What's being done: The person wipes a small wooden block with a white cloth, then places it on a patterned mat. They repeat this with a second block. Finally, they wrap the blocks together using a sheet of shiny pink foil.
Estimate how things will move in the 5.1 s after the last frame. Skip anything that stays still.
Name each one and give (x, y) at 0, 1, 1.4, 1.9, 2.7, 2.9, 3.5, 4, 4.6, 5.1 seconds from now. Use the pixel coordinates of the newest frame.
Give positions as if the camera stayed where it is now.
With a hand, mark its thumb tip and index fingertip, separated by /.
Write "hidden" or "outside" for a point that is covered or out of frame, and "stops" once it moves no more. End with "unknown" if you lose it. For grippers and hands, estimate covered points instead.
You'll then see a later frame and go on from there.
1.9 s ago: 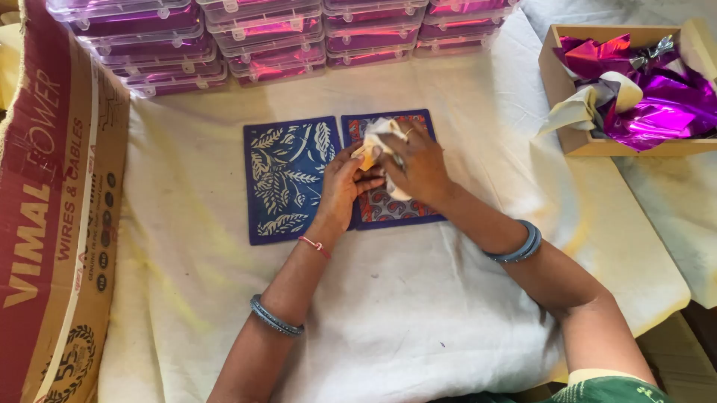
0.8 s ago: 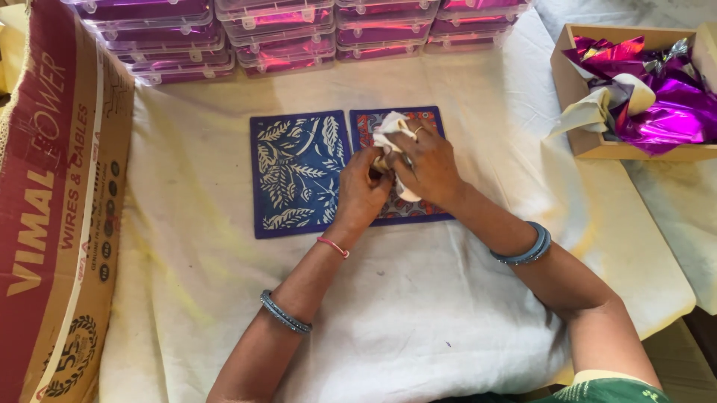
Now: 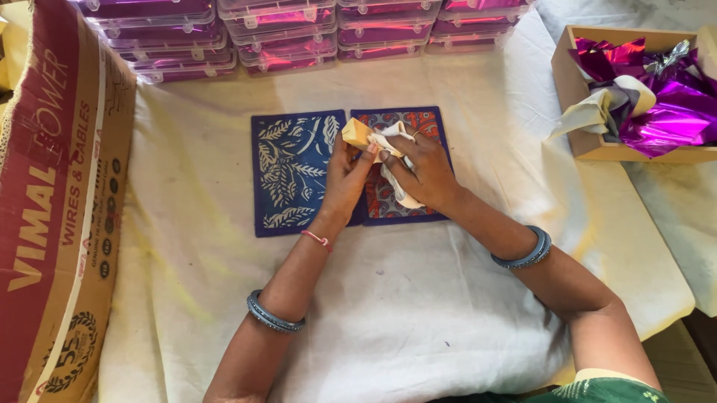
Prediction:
small wooden block: (361, 135) (362, 139) (357, 147) (366, 175) (370, 164) (370, 165) (350, 157) (351, 158) (369, 176) (360, 155)
white wiping cloth: (397, 159) (395, 151) (373, 168) (379, 161) (392, 151) (389, 150) (372, 203) (356, 168) (385, 146) (365, 190)
left hand: (373, 147)/(366, 129) (375, 149)/(367, 132) (338, 135)/(362, 129) (344, 136)/(378, 137) (358, 137)/(376, 147) (355, 137)/(371, 137) (352, 136)/(361, 127) (337, 133)/(365, 135) (338, 137)/(385, 142) (316, 132)/(367, 125)
right hand: (384, 156)/(384, 140) (390, 150)/(389, 130) (372, 180)/(363, 155) (373, 176)/(370, 151) (382, 146)/(388, 122) (379, 152)/(389, 119) (367, 206)/(357, 195) (354, 194)/(351, 158) (387, 156)/(385, 129) (360, 208)/(352, 190)

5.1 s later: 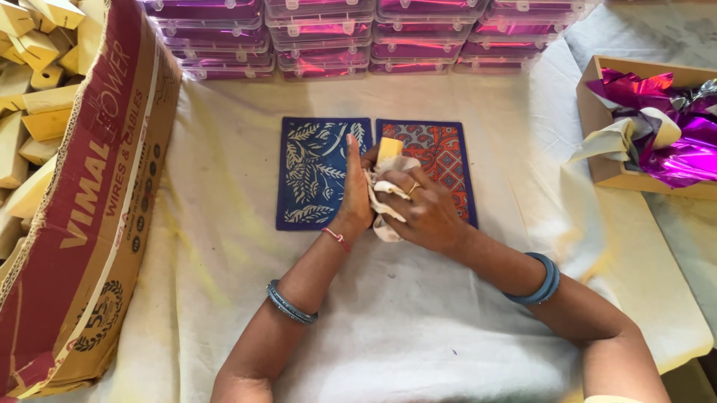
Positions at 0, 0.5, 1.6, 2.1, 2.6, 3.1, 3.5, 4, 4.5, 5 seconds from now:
small wooden block: (387, 163) (396, 188) (378, 167) (390, 184) (378, 170) (385, 177) (388, 167) (395, 191) (376, 164) (386, 166)
white wiping cloth: (390, 197) (417, 160) (389, 213) (411, 166) (392, 222) (411, 178) (390, 208) (413, 164) (383, 193) (418, 175)
left hand: (347, 138)/(396, 135) (403, 153)/(412, 168) (366, 142)/(383, 149) (384, 148)/(403, 151) (358, 140)/(376, 140) (383, 142)/(389, 147) (379, 145)/(392, 140) (395, 155)/(404, 150) (361, 142)/(367, 145) (376, 145)/(376, 140)
right hand: (383, 213)/(377, 195) (417, 151)/(414, 150) (387, 227)/(375, 207) (410, 176)/(409, 148) (387, 232)/(378, 215) (407, 178)/(407, 167) (386, 218)/(384, 200) (411, 172)/(411, 155) (378, 221)/(367, 196) (405, 185)/(413, 161)

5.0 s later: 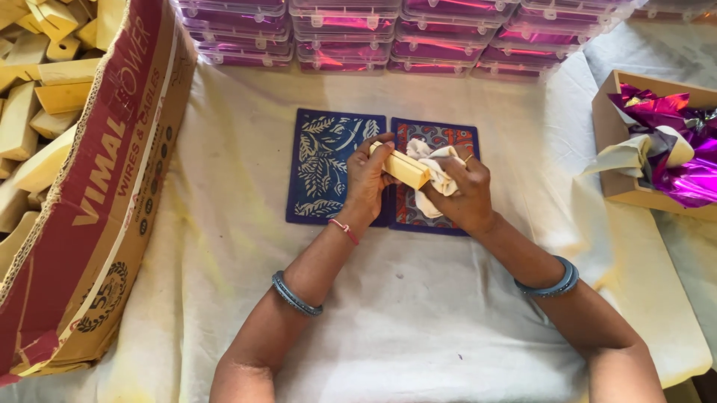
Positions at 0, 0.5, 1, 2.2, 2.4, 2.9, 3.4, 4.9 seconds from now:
small wooden block: (400, 165) (405, 152) (411, 169) (433, 170) (418, 165) (407, 155) (407, 156) (413, 177)
white wiping cloth: (434, 175) (442, 153) (424, 156) (460, 164) (442, 163) (407, 193) (409, 194) (442, 158)
left hand: (391, 143)/(392, 138) (388, 140)/(398, 141) (404, 150)/(413, 136) (441, 180)/(437, 160) (416, 159)/(422, 152) (382, 142)/(416, 151) (376, 140)/(413, 152) (403, 147)/(423, 175)
right hand: (419, 184)/(430, 161) (428, 163)/(436, 135) (428, 174)/(422, 148) (449, 139)/(450, 139) (433, 156)/(440, 141) (406, 207)/(401, 190) (402, 204)/(397, 189) (438, 165)/(443, 139)

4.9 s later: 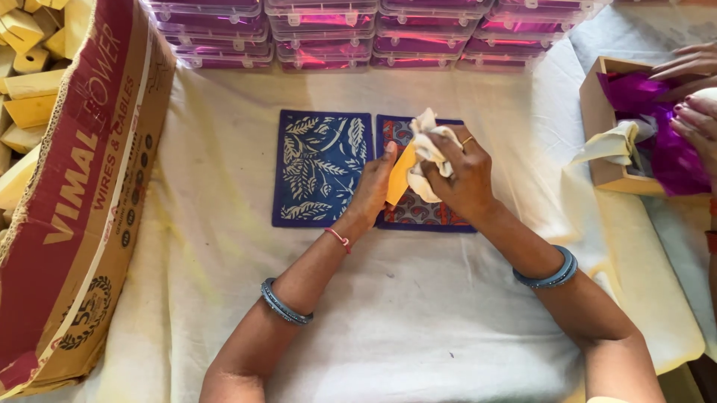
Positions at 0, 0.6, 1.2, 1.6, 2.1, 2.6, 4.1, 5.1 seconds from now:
small wooden block: (401, 174) (397, 158) (408, 169) (403, 183) (387, 159) (390, 175) (388, 161) (397, 191)
white wiping cloth: (429, 153) (403, 192) (442, 146) (429, 161) (397, 186) (411, 172) (392, 195) (424, 162)
left hand: (390, 144)/(411, 171) (379, 145)/(401, 159) (403, 150)/(414, 175) (401, 151)/(417, 162) (368, 137)/(395, 150) (380, 140)/(409, 151) (377, 145)/(397, 155) (401, 153)/(417, 174)
right hand: (425, 161)/(429, 135) (401, 200)/(395, 173) (438, 141)/(439, 126) (421, 153)/(422, 141) (391, 210)/(381, 176) (412, 176)/(408, 152) (394, 208)/(388, 186) (417, 166)/(422, 145)

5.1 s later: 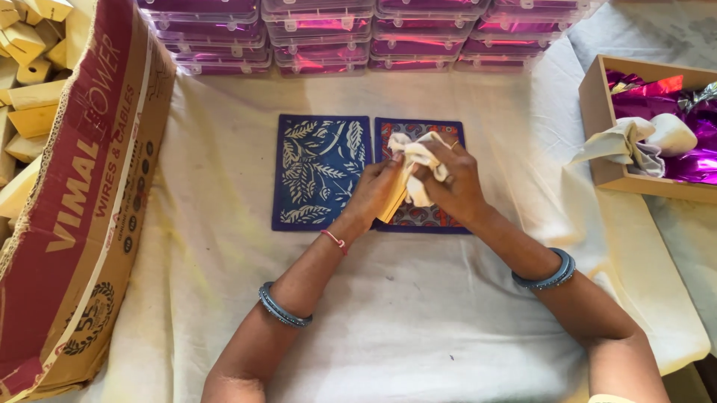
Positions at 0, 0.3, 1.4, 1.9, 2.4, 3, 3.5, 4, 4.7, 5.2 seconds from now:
small wooden block: (395, 193) (400, 197) (384, 173) (388, 182) (378, 173) (379, 166) (377, 161) (376, 157) (378, 166) (393, 183)
white wiping cloth: (420, 163) (430, 171) (411, 187) (406, 186) (384, 233) (398, 217) (412, 199) (420, 190) (395, 198) (411, 181)
left hand: (398, 155)/(415, 175) (407, 164)/(418, 175) (372, 143)/(388, 148) (382, 148)/(395, 157) (372, 144)/(375, 143) (364, 144)/(365, 141) (358, 142)/(359, 138) (361, 140)/(363, 140) (375, 148)/(376, 135) (381, 145)/(410, 132)
right hand: (414, 167)/(418, 147) (420, 167)/(431, 155) (405, 197)/(404, 174) (405, 199)/(402, 164) (382, 243)/(373, 225) (395, 219)/(390, 199) (408, 194)/(407, 178) (415, 184)/(417, 170) (398, 217)/(383, 199) (417, 185)/(411, 158)

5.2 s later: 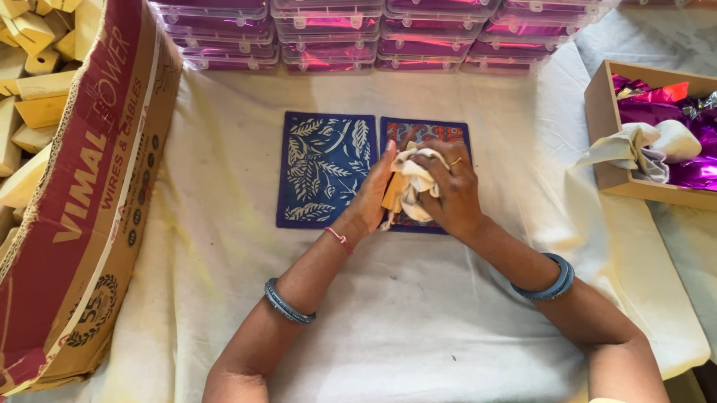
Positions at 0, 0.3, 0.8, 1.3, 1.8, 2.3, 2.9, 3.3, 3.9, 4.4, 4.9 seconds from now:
small wooden block: (398, 181) (403, 167) (394, 179) (391, 176) (392, 176) (392, 177) (391, 177) (391, 177) (385, 175) (395, 180) (405, 176)
white wiping cloth: (417, 180) (406, 198) (412, 177) (406, 178) (435, 162) (425, 172) (423, 180) (418, 179) (419, 182) (435, 176) (402, 210)
left hand: (387, 143)/(416, 131) (376, 142)/(410, 131) (384, 142)/(412, 147) (378, 141)/(403, 145) (382, 141)/(404, 146) (393, 146)/(403, 147) (390, 150)/(402, 147) (383, 146)/(401, 153) (369, 145)/(387, 138) (381, 147)/(406, 162) (383, 146)/(415, 152)
right hand: (422, 184)/(417, 157) (402, 218)/(392, 200) (405, 196)/(407, 147) (410, 206)/(391, 166) (443, 156)/(432, 139) (438, 181)/(425, 149) (429, 193)/(424, 169) (424, 185)/(407, 144) (412, 200)/(409, 172) (428, 160)/(440, 155) (391, 213)/(399, 194)

